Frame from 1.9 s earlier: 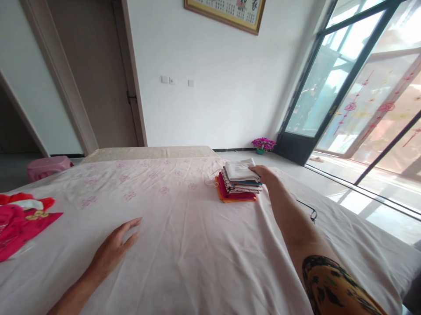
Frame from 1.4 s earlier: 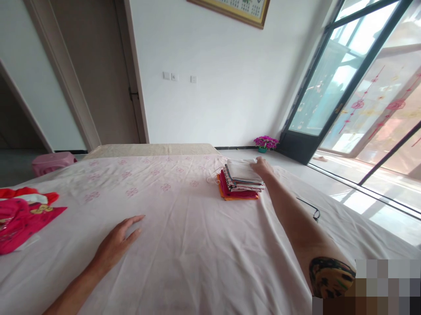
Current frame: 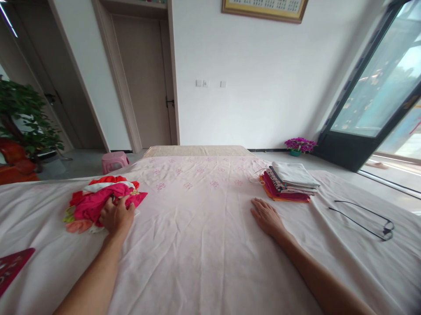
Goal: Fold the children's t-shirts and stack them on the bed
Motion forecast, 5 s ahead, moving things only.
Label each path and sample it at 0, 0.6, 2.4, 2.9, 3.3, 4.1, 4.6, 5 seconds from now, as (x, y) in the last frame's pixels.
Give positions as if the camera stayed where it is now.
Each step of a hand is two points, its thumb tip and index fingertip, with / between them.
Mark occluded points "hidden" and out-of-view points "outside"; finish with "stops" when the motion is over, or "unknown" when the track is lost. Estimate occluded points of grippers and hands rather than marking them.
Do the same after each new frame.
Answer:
pink cartoon-print children's t-shirt: (105, 200) (107, 200) (123, 194) (187, 203) stops
left hand: (132, 203)/(126, 197) (126, 201)/(120, 195) (159, 173)/(157, 170) (181, 210)/(177, 201) (175, 212)/(172, 203) (171, 211)/(172, 205) (169, 208)/(170, 203) (163, 203)/(155, 202)
right hand: (254, 210)/(252, 202) (254, 210)/(253, 202) (256, 212)/(253, 203) (255, 214)/(250, 204) (255, 215)/(249, 206) (255, 215)/(249, 206) (255, 215)/(249, 206) (253, 215)/(245, 211)

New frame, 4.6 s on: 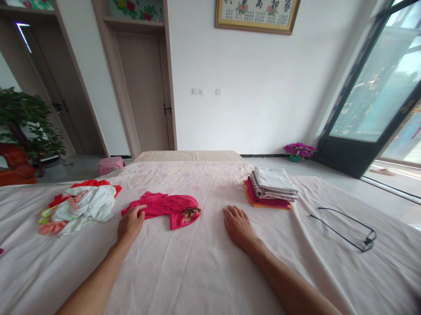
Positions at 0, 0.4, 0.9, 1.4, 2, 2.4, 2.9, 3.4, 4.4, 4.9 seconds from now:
pink cartoon-print children's t-shirt: (164, 206) (164, 206) (161, 206) (170, 207) (179, 212) (179, 208) (186, 203) (185, 214) (182, 219) (182, 208)
left hand: (142, 211)/(145, 206) (138, 206)/(131, 205) (128, 202)/(127, 201) (122, 190)/(121, 190) (142, 221)/(144, 212) (134, 217)/(137, 214) (116, 185)/(116, 185) (140, 218)/(143, 207) (136, 212)/(140, 203) (142, 188)/(138, 189)
right hand: (227, 219)/(224, 210) (225, 220)/(219, 215) (194, 211)/(197, 211) (210, 182)/(210, 186) (224, 224)/(217, 213) (230, 203)/(226, 205) (231, 200)/(230, 201) (223, 208)/(218, 203) (231, 211)/(222, 203) (227, 184)/(228, 185)

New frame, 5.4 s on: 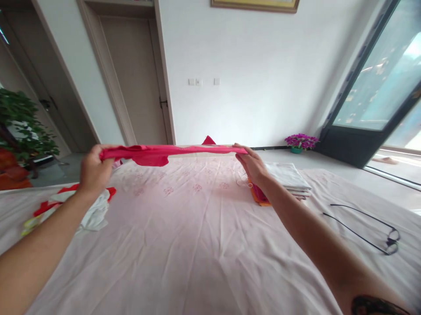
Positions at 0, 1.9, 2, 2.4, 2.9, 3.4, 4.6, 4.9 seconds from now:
pink cartoon-print children's t-shirt: (174, 151) (180, 217) (182, 217) (179, 218) (178, 216) (174, 215) stops
left hand: (115, 157)/(114, 147) (163, 202)/(159, 194) (160, 202)/(156, 195) (161, 195)/(160, 188) (167, 206)/(163, 198) (147, 232)/(147, 215) (135, 234)/(136, 221) unknown

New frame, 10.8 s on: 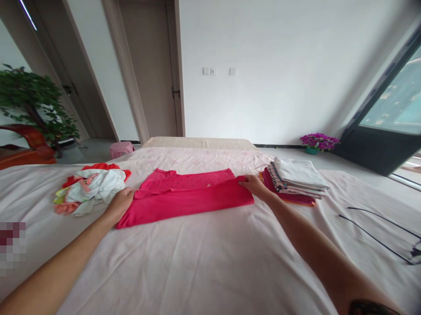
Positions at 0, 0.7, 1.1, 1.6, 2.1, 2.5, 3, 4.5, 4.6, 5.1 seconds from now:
pink cartoon-print children's t-shirt: (186, 197) (185, 194) (185, 204) (187, 205) (189, 204) (189, 206) (189, 207) (193, 211) stops
left hand: (138, 190)/(140, 193) (121, 221)/(133, 205) (107, 237)/(123, 231) (148, 204)/(154, 192) (155, 215)/(155, 201) (150, 181)/(147, 179) unknown
right hand: (240, 184)/(239, 185) (247, 202)/(238, 203) (256, 212)/(247, 213) (227, 205)/(222, 194) (233, 205)/(228, 192) (234, 177)/(227, 173) (235, 179)/(231, 180) (244, 196)/(234, 195) (230, 193)/(222, 189) (216, 202)/(219, 190)

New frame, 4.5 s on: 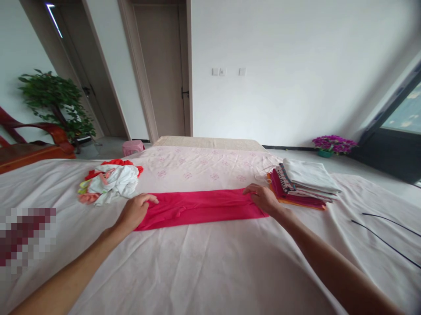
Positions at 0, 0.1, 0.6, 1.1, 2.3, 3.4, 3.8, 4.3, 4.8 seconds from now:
pink cartoon-print children's t-shirt: (201, 207) (200, 207) (198, 207) (204, 207) (197, 206) (200, 205) (191, 207) (180, 208) (183, 209)
left hand: (146, 204)/(157, 203) (161, 199)/(170, 196) (175, 202)/(170, 190) (171, 202)/(166, 190) (147, 196)/(146, 188) (165, 209)/(165, 195) (165, 209)/(165, 196) (165, 208)/(165, 196) (186, 202)/(188, 191)
right hand: (252, 195)/(242, 194) (238, 192)/(229, 187) (223, 200)/(227, 188) (250, 198)/(250, 188) (251, 199)/(250, 189) unknown

